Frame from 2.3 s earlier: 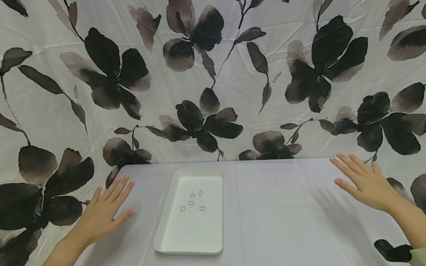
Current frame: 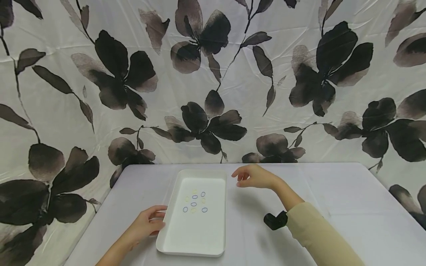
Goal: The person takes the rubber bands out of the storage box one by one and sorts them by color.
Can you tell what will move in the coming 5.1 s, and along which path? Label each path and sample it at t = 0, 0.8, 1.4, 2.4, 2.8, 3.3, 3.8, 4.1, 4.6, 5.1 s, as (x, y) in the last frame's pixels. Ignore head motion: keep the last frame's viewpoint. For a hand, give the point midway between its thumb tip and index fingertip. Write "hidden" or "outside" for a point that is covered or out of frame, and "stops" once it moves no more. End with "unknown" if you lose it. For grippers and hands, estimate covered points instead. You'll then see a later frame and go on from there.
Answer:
blue rubber band: (204, 210) (204, 210) (204, 210) (202, 213) (202, 206) (207, 197) (222, 190) (229, 189) (236, 188) (242, 188)
right hand: (228, 181) (207, 192) (200, 203) (198, 209) (198, 204) (202, 195) (217, 188) (223, 187) (231, 185) (236, 186)

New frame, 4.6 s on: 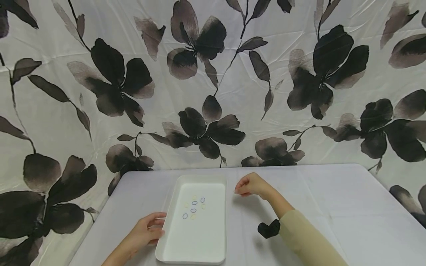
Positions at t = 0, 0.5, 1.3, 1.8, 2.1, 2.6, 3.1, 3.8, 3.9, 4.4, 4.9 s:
blue rubber band: (235, 193) (242, 192) (243, 197) stops
right hand: (230, 190) (235, 190) (237, 194) (236, 195) (235, 195) (232, 188) (220, 185) (202, 194) (201, 196) (198, 203) (197, 207)

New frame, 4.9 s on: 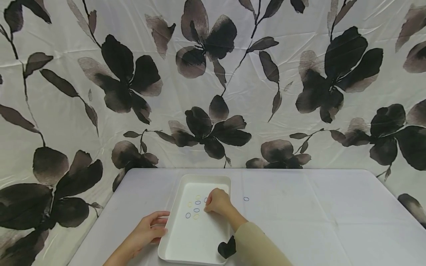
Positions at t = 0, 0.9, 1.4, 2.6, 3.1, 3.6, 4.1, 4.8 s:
yellow rubber band: (205, 210) (204, 209) (206, 203) (225, 195) (233, 196) (241, 199) (246, 205) (247, 211)
right hand: (201, 207) (201, 206) (201, 199) (218, 192) (228, 192) (236, 196) (240, 204) (240, 208)

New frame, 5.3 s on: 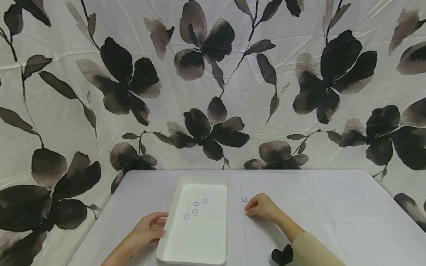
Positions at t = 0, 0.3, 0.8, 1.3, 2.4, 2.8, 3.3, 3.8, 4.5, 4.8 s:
right hand: (239, 210) (240, 210) (237, 202) (227, 197) (206, 195) (202, 196) (199, 198) (199, 199) (200, 203) (199, 205)

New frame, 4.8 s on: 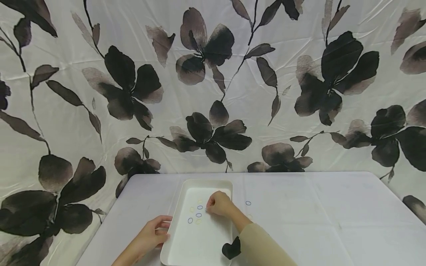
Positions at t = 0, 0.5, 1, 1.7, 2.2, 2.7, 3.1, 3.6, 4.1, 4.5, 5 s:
blue rubber band: (207, 211) (207, 209) (210, 204) (224, 196) (235, 195) (249, 197) (256, 201) stops
right hand: (202, 208) (202, 207) (204, 202) (218, 193) (228, 192) (241, 194) (250, 198) (249, 200) (250, 199) (242, 191) (223, 191)

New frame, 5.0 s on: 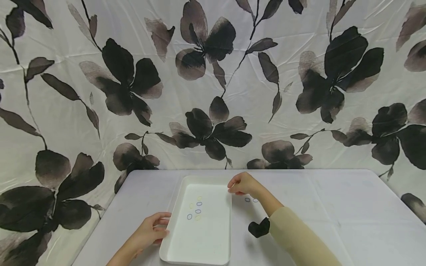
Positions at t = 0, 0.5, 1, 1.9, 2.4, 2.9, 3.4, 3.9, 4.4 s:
yellow rubber band: (198, 218) (198, 218) (198, 218) (198, 221) (199, 220) (203, 214) (204, 205) (208, 206) (215, 205)
right hand: (223, 188) (207, 198) (196, 209) (194, 217) (196, 216) (199, 210) (199, 204) (202, 204) (209, 203)

